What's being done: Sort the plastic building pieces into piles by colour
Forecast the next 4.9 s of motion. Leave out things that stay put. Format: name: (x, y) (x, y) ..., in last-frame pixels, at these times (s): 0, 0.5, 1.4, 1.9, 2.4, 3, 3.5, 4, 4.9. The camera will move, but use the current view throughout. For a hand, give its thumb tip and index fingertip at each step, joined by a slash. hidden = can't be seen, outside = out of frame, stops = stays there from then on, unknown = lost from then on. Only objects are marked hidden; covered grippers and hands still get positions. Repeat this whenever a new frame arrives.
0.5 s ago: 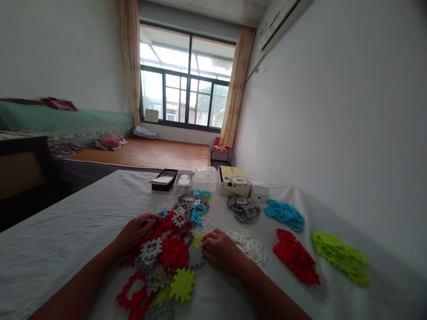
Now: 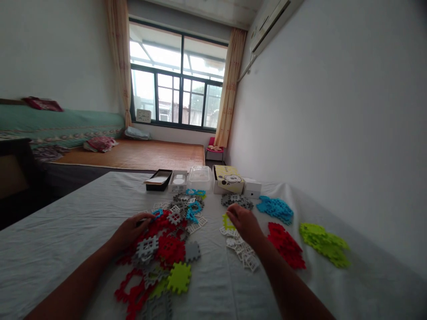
blue ring piece: (195, 207) (195, 207) (192, 209) (258, 203) hidden hidden hidden hidden hidden
small blue toothed piece: (191, 217) (191, 217) (191, 217) (191, 217) (191, 217) (190, 226) (220, 213) hidden hidden
dark grey toothed piece: hidden hidden hidden (186, 236) (186, 236) (186, 236) (186, 236) (186, 236) (231, 201)
right hand: (229, 214)/(228, 216) (318, 214)/(320, 216) (194, 207)/(196, 207) (261, 198)/(259, 199) (207, 222)/(202, 213) (194, 234)/(191, 218) (221, 221)/(218, 211) (223, 215)/(221, 213) (233, 192)/(231, 187)

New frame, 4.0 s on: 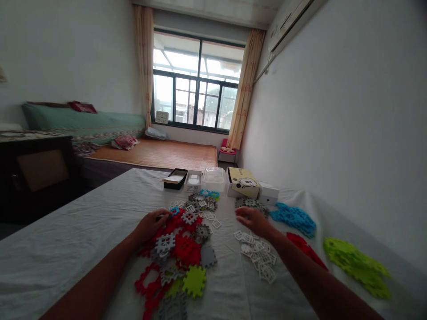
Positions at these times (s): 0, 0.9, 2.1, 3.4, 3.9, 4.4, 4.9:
dark grey toothed piece: (203, 233) (246, 204) hidden hidden hidden hidden hidden
small lime green toothed piece: (216, 197) (216, 197) (216, 197) (216, 197) (203, 209) (205, 216) (277, 218)
small blue square frame: hidden hidden hidden hidden (211, 205) (210, 205) (280, 205)
right hand: (239, 218)/(235, 215) (248, 195)/(247, 189) (216, 202)/(216, 198) (222, 205)/(221, 195) (210, 216)/(206, 208) (215, 208)/(212, 203) (285, 212)/(281, 207)

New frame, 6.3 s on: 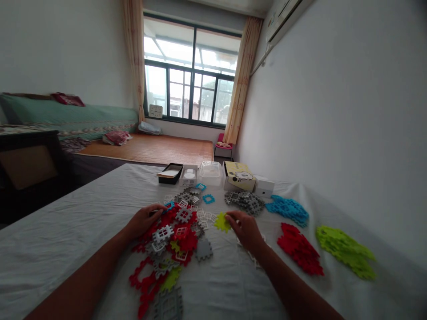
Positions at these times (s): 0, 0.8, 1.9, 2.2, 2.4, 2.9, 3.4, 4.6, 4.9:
red lattice toothed tile: (186, 240) (186, 240) (204, 218) (278, 221) hidden hidden hidden hidden hidden
right hand: (227, 218)/(224, 217) (334, 223)/(333, 225) (211, 218)/(208, 209) (282, 217)/(278, 214) (297, 223)/(293, 219) (234, 237)/(235, 224) (204, 224)/(199, 215) (205, 227)/(200, 218) (223, 222)/(221, 223)

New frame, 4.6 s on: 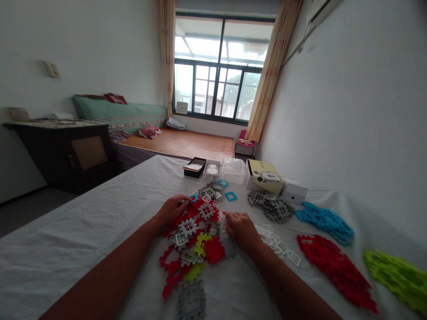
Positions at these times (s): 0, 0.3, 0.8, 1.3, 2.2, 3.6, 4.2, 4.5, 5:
small white square piece: hidden (225, 229) (225, 229) (225, 229) (247, 216) hidden hidden hidden hidden
left hand: (189, 203)/(192, 203) (189, 203)/(192, 203) (188, 202)/(192, 203) (188, 203)/(192, 203) (189, 202)/(192, 202) (184, 193)/(187, 201) (186, 195)/(189, 204) stops
right hand: (228, 223)/(222, 213) (246, 221)/(243, 221) (235, 231)/(235, 224) (235, 222)/(233, 220) (241, 215)/(238, 211) (245, 215)/(242, 216) (243, 215)/(236, 213) (233, 220)/(227, 213) (234, 223)/(232, 225)

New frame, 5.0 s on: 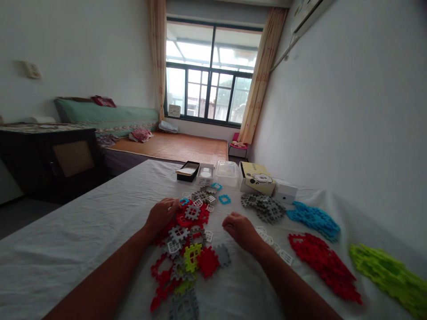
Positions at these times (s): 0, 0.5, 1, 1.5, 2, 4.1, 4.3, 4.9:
solid red toothed tile: (207, 262) (207, 262) (207, 262) (204, 256) (267, 232) hidden hidden hidden
small white square piece: (209, 236) (208, 233) (247, 219) hidden hidden hidden hidden hidden
right hand: (229, 226)/(226, 228) (208, 241)/(206, 233) (239, 215)/(241, 220) (206, 280)/(194, 243) (263, 242)/(259, 227) unknown

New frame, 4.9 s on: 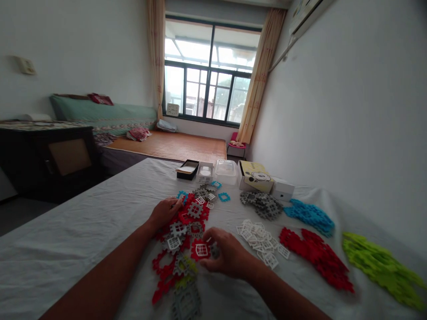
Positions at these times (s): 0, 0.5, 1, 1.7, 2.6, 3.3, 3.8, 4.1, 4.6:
small red toothed tile: (201, 251) (229, 233) (254, 219) hidden hidden hidden hidden hidden hidden
small white grid square: (202, 250) (207, 244) (213, 238) (213, 238) (213, 238) (213, 238) (230, 226) (240, 218) hidden
grey toothed frame piece: (195, 228) (195, 228) (195, 228) (195, 228) (193, 230) (265, 201) hidden hidden hidden
right hand: (205, 261)/(204, 242) (221, 236)/(207, 223) (258, 226)/(258, 217) (291, 241)/(286, 237) (194, 240)/(188, 231) (263, 197)/(262, 193) (211, 239)/(207, 238) (233, 221)/(232, 221) (219, 266)/(208, 241)

